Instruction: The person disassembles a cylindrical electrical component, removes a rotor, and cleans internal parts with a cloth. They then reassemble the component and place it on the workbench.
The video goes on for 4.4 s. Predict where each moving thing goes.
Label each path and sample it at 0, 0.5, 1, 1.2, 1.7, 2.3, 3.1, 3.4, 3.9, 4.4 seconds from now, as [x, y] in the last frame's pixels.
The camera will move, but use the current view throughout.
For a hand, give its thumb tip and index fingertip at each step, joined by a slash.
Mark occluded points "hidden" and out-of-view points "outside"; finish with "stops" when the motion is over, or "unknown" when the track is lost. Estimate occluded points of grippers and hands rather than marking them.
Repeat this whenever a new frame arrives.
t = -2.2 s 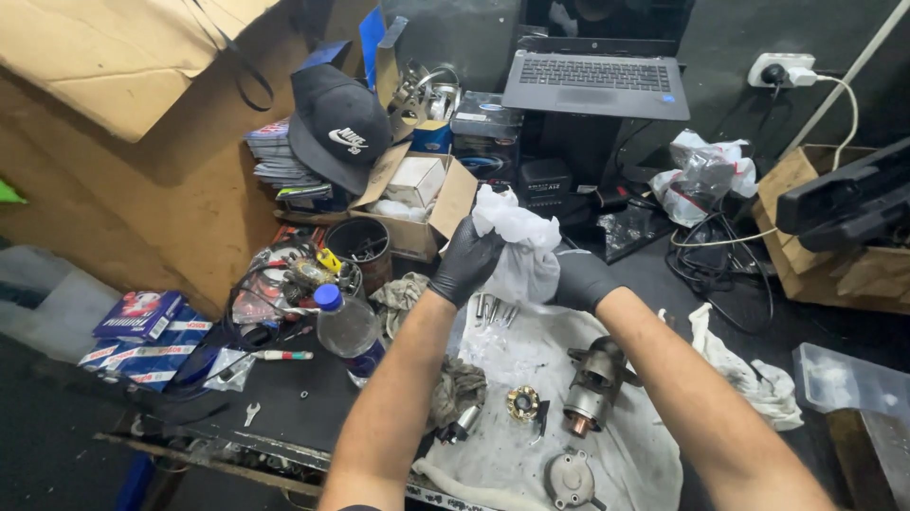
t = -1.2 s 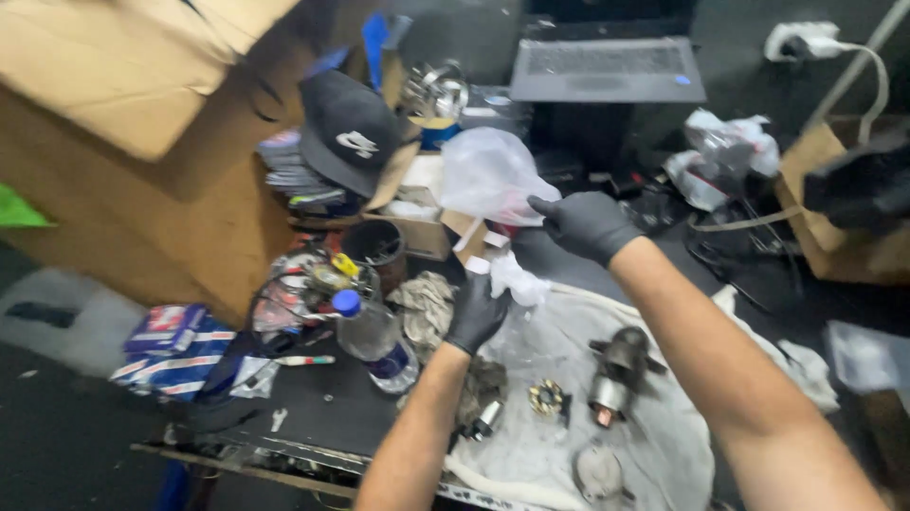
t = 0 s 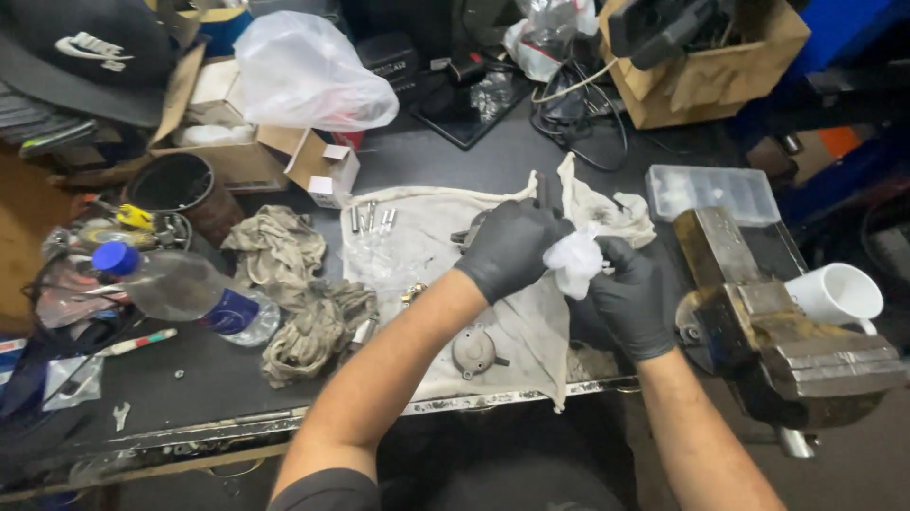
white plastic bag with motor parts: [574, 260] [538, 322] [534, 334] [545, 331] [562, 314] [564, 309] [572, 319] [569, 317] [554, 319] [574, 318]
dark worn brush holder: hidden hidden hidden hidden hidden hidden [563, 308] [556, 319] [584, 325] [611, 357]
left hand: [553, 245]/[559, 243] [497, 385]/[509, 329] [533, 430]/[525, 396] [542, 378]/[555, 380] [537, 354]/[533, 259] [537, 319]/[538, 322] [531, 311]/[534, 299] [546, 322]/[546, 301] [536, 341]/[546, 275] [528, 306]/[543, 255]
right hand: [579, 251]/[587, 240] [559, 390]/[559, 327] [573, 339]/[578, 344] [578, 318]/[583, 314] [604, 329]/[607, 300] [573, 327]/[577, 313] [596, 296]/[624, 230] [535, 353]/[553, 280] [562, 345]/[581, 289] [600, 330]/[588, 301]

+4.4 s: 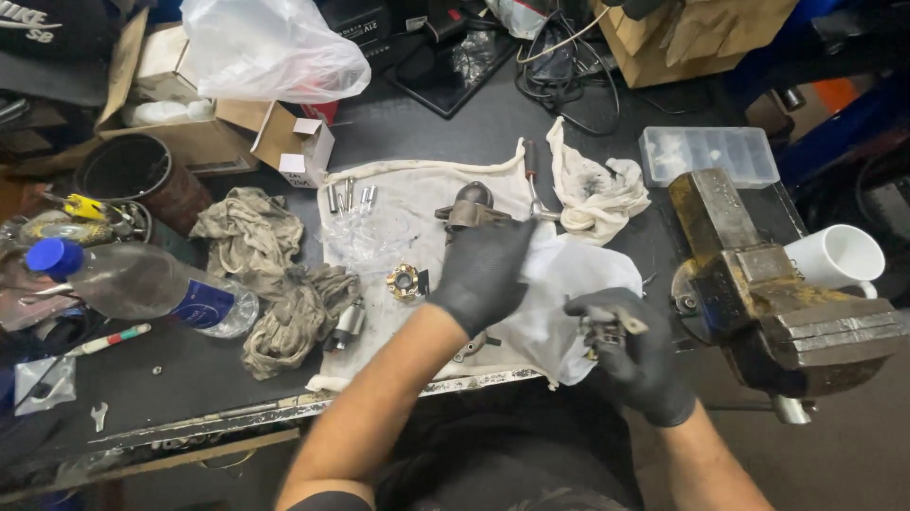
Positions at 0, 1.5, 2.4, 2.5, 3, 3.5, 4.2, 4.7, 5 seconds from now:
white plastic bag with motor parts: [569, 295] [452, 98] [381, 135] stops
dark worn brush holder: [607, 332] [572, 206] [504, 314] [488, 324] [476, 329] [492, 339] [523, 311] [530, 316] [494, 330]
round gray metal end cap: [473, 343] [473, 343] [473, 343] [473, 343] [473, 343] [473, 343] [473, 343] [442, 316] [444, 321]
left hand: [520, 283]/[534, 228] [421, 82]/[430, 66] [471, 331]/[456, 277] [475, 341]/[459, 293] [460, 328]/[453, 313] [457, 325]/[456, 320] [441, 331]/[436, 309] [463, 338]/[438, 290] [453, 331]/[443, 290]
right hand: [595, 305]/[582, 274] [590, 191]/[562, 177] [488, 297]/[475, 271] [488, 308]/[475, 294] [470, 345]/[457, 314] [503, 304]/[481, 309] [527, 288]/[510, 284] [520, 323]/[522, 269] [495, 341]/[486, 302]

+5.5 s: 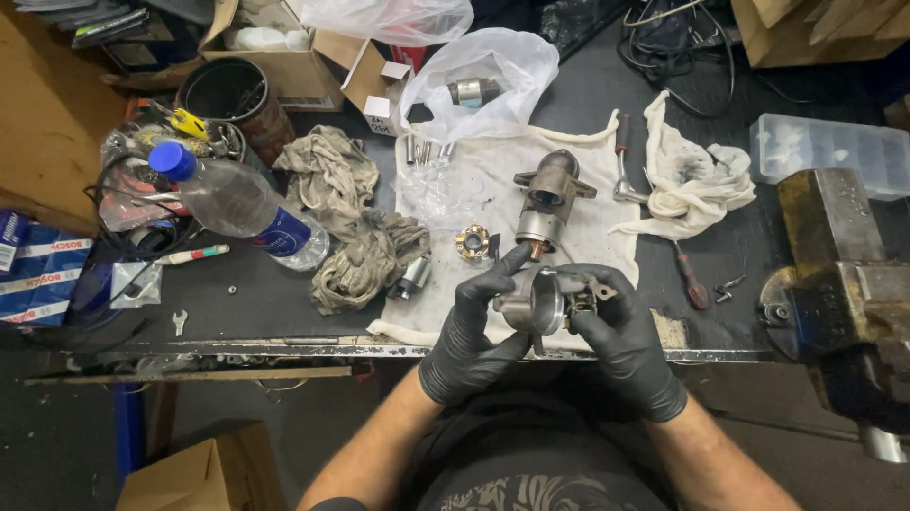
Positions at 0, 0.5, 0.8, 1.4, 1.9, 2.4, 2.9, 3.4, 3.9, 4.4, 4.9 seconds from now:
dark worn brush holder: [576, 298] [554, 296] [569, 297] [542, 304] [567, 291] [550, 301] [540, 293] [539, 293] [529, 289] [520, 295] [538, 295]
round gray metal end cap: [532, 304] [526, 301] [494, 290] [515, 307] [515, 309] [515, 308] [522, 309] [523, 307] [518, 304] [516, 310] [536, 301]
left hand: [543, 325]/[514, 283] [511, 295]/[517, 249] [497, 311]/[492, 251] [531, 320]/[518, 272] [530, 320]/[517, 272] [530, 325]/[519, 270] [536, 328]/[523, 271] [536, 319]/[519, 284] [529, 327]/[501, 276] [535, 344]/[493, 266] [540, 338]/[516, 268]
right hand: [569, 312]/[576, 269] [548, 304]/[554, 261] [550, 304]/[558, 258] [537, 320]/[545, 261] [531, 308]/[563, 260] [571, 309]/[545, 245] [543, 306]/[543, 262] [546, 297]/[538, 260] [532, 326]/[534, 276] [551, 313]/[543, 256] [518, 296]/[521, 276]

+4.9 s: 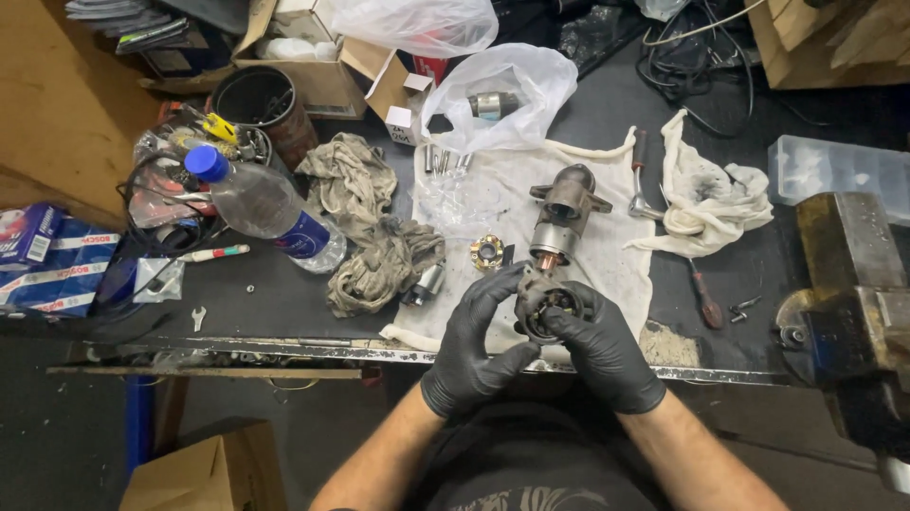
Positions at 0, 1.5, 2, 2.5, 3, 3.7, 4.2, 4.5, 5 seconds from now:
dark worn brush holder: [552, 307] [577, 303] [588, 295] [588, 295] [588, 295] [584, 294] [572, 321] [569, 318] [539, 329]
round gray metal end cap: [549, 312] [575, 306] [589, 298] [589, 298] [589, 298] [584, 297] [575, 310] [578, 314] [582, 298]
shiny brass brush holder: [488, 254] [491, 243] [544, 296] [554, 328] [559, 331] [515, 300] [493, 272] stops
left hand: [550, 349]/[528, 279] [483, 249]/[478, 245] [523, 291]/[521, 279] [524, 330]/[555, 303] [541, 326]/[544, 299] [505, 304]/[516, 283] [524, 317]/[520, 285] [555, 317]/[550, 295] [514, 319]/[521, 307]
right hand: [529, 306]/[532, 286] [567, 288]/[575, 269] [534, 332]/[545, 269] [547, 335]/[542, 302] [554, 329]/[543, 302] [579, 300]/[608, 260] [560, 324]/[577, 270] [548, 319]/[578, 279] [566, 307]/[587, 285]

